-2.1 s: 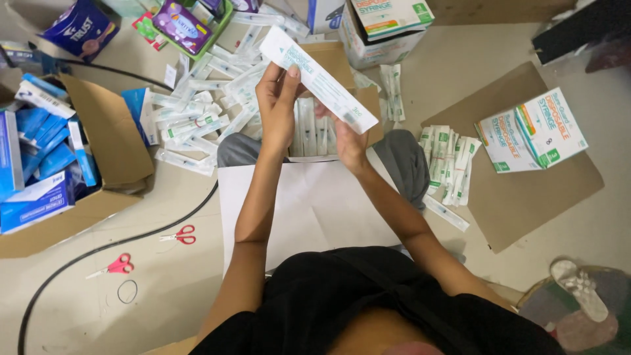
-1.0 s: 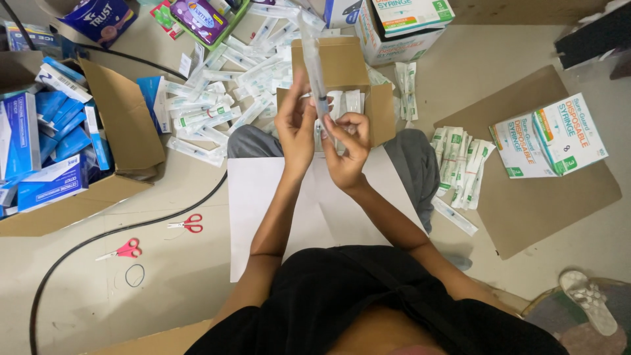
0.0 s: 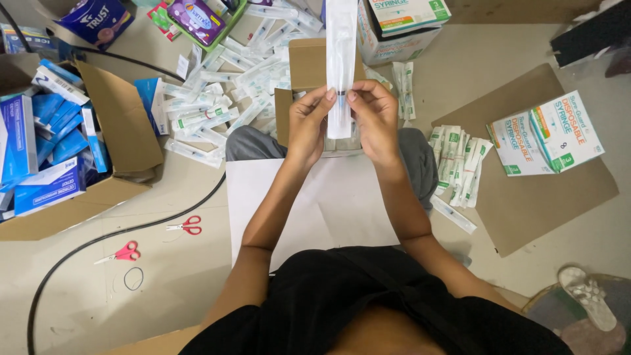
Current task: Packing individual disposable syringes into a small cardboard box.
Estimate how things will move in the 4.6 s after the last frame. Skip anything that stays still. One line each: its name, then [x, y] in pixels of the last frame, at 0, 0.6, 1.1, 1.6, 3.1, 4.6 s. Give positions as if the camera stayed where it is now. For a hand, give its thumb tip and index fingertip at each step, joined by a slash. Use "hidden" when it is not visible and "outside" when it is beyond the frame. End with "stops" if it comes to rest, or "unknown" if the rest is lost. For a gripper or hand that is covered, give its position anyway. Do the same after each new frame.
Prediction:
wrapped disposable syringe: [340, 69] [337, 93] [333, 109] [334, 108] hidden hidden
left hand: [330, 95]/[335, 86] [332, 107]/[330, 87] [323, 126]/[336, 97] [336, 136]/[339, 101] [334, 143]/[342, 102] [372, 157]/[376, 151]
right hand: [351, 95]/[353, 87] [339, 102]/[341, 97] [341, 118]/[339, 110] [344, 119]/[343, 110] [348, 110]/[345, 105] [380, 109]/[392, 99]

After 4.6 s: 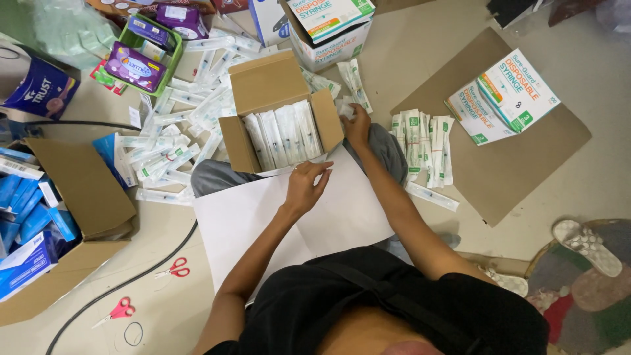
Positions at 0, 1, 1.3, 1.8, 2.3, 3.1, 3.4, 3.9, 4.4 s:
wrapped disposable syringe: [345, 106] [291, 109] [273, 118] [289, 160] [291, 147] [295, 133] [298, 128] stops
left hand: [329, 172]/[331, 165] [296, 132]/[299, 119] [286, 140]/[286, 134] [266, 148]/[266, 141] [277, 152]/[269, 143] [291, 145]/[292, 140] [294, 142]/[292, 136] stops
right hand: [340, 117]/[349, 105] [314, 158]/[328, 167] [299, 171]/[312, 181] [334, 164]/[339, 168] [309, 147]/[298, 136] [301, 145]/[300, 135] [302, 138]/[304, 138] [301, 139]/[299, 130] [302, 133]/[301, 134]

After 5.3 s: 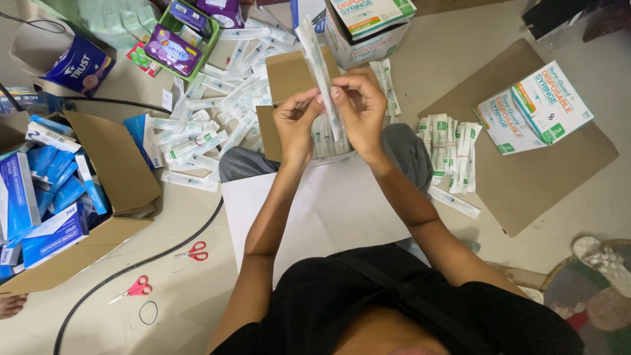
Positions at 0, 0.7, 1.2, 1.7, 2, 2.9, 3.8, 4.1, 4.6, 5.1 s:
wrapped disposable syringe: [321, 81] [324, 78] [327, 80] [322, 79] [324, 84] [331, 104] hidden hidden hidden hidden
left hand: [320, 99]/[319, 90] [318, 95]/[318, 88] [322, 97]/[322, 91] [319, 91]/[319, 91] [322, 92]/[315, 81] [332, 123]/[334, 94] [330, 129]/[330, 100] [310, 120]/[308, 100] [204, 126]/[206, 118] [230, 99]/[224, 81]
right hand: [335, 89]/[335, 81] [335, 87]/[332, 85] [334, 86]/[331, 89] [332, 85]/[327, 88] [332, 87]/[332, 85] [340, 113]/[339, 93] [327, 126]/[333, 96] [318, 118]/[324, 93] [250, 196]/[246, 191] [242, 234]/[236, 227]

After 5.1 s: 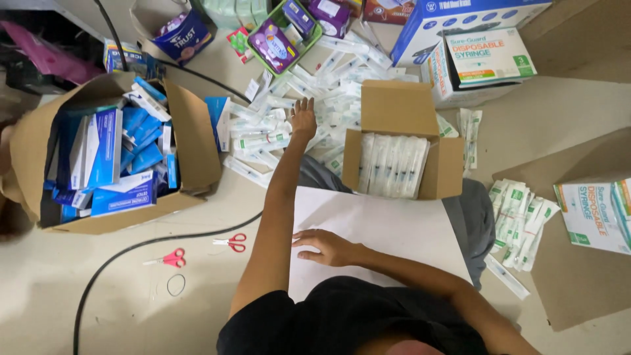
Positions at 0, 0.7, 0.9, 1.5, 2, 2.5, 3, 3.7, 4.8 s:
wrapped disposable syringe: hidden [311, 125] [321, 148] [351, 161] [373, 164] [375, 157] [372, 158] [374, 165] [380, 161]
left hand: [312, 115]/[312, 97] [286, 122]/[279, 106] [301, 140]/[287, 124] [339, 127]/[336, 128] [357, 121]/[354, 122] [361, 135]/[368, 119] [361, 134]/[361, 117] [365, 141]/[358, 127] [374, 142]/[373, 134]
right hand: [300, 259]/[294, 249] [337, 152]/[337, 129] [342, 158]/[348, 130] [360, 186]/[358, 183] [396, 187]/[367, 175] [389, 180]/[386, 160] [378, 179]/[376, 176] [381, 186]/[381, 188] [384, 184]/[385, 185]

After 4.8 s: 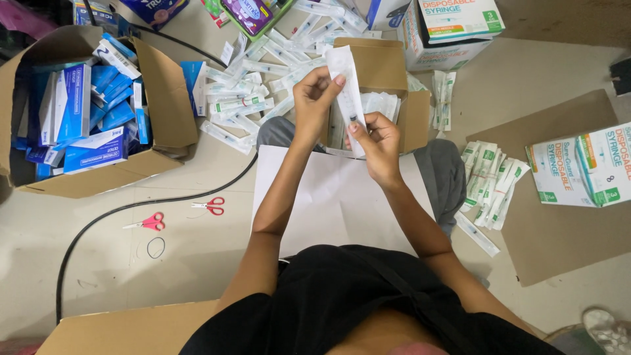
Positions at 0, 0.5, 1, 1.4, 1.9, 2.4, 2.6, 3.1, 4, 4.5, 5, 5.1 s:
wrapped disposable syringe: [349, 101] [333, 93] [345, 64] [350, 60] [367, 63] [382, 68] [377, 68] [383, 70] [338, 102] hidden hidden hidden
left hand: [342, 79]/[342, 72] [315, 64]/[317, 76] [342, 92]/[344, 90] [345, 94]/[346, 88] [362, 106]/[353, 103] [363, 109]/[362, 100] [359, 104]/[353, 108] [371, 114]/[372, 97] [340, 121]/[339, 101] [345, 115]/[342, 111] [338, 119]/[336, 112] [336, 117]/[335, 112]
right hand: [354, 124]/[354, 125] [344, 126]/[344, 124] [351, 106]/[352, 102] [355, 103]/[354, 100] [366, 102]/[367, 90] [379, 92]/[376, 85] [368, 94]/[373, 78] [381, 88]/[380, 85] [341, 113]/[342, 111] [338, 122]/[341, 119] [407, 105]/[404, 103] [453, 87]/[451, 84]

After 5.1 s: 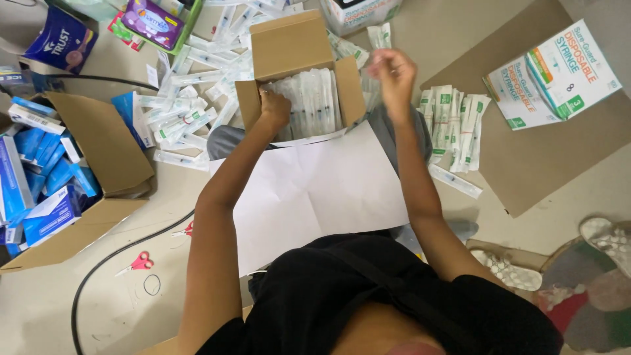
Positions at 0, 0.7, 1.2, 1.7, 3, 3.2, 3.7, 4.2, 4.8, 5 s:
wrapped disposable syringe: hidden [367, 68] [366, 64] [388, 75] [289, 70] [283, 67] [290, 69] [295, 95] [294, 106] [295, 109]
left hand: [282, 113]/[281, 108] [278, 109]/[273, 90] [314, 121]/[310, 98] [325, 130]/[325, 113] [298, 95]/[290, 101] [302, 99]/[292, 107] [302, 91]/[293, 76] [295, 103]/[282, 82] [289, 114]/[287, 85] [293, 116]/[287, 89]
right hand: [377, 57]/[374, 53] [355, 93]/[358, 85] [361, 84]/[359, 75] [410, 59]/[419, 45] [338, 65]/[299, 50] [329, 66]/[283, 62] [294, 99]/[305, 58] [300, 102]/[298, 88] [300, 106]/[296, 85] [301, 109]/[291, 88]

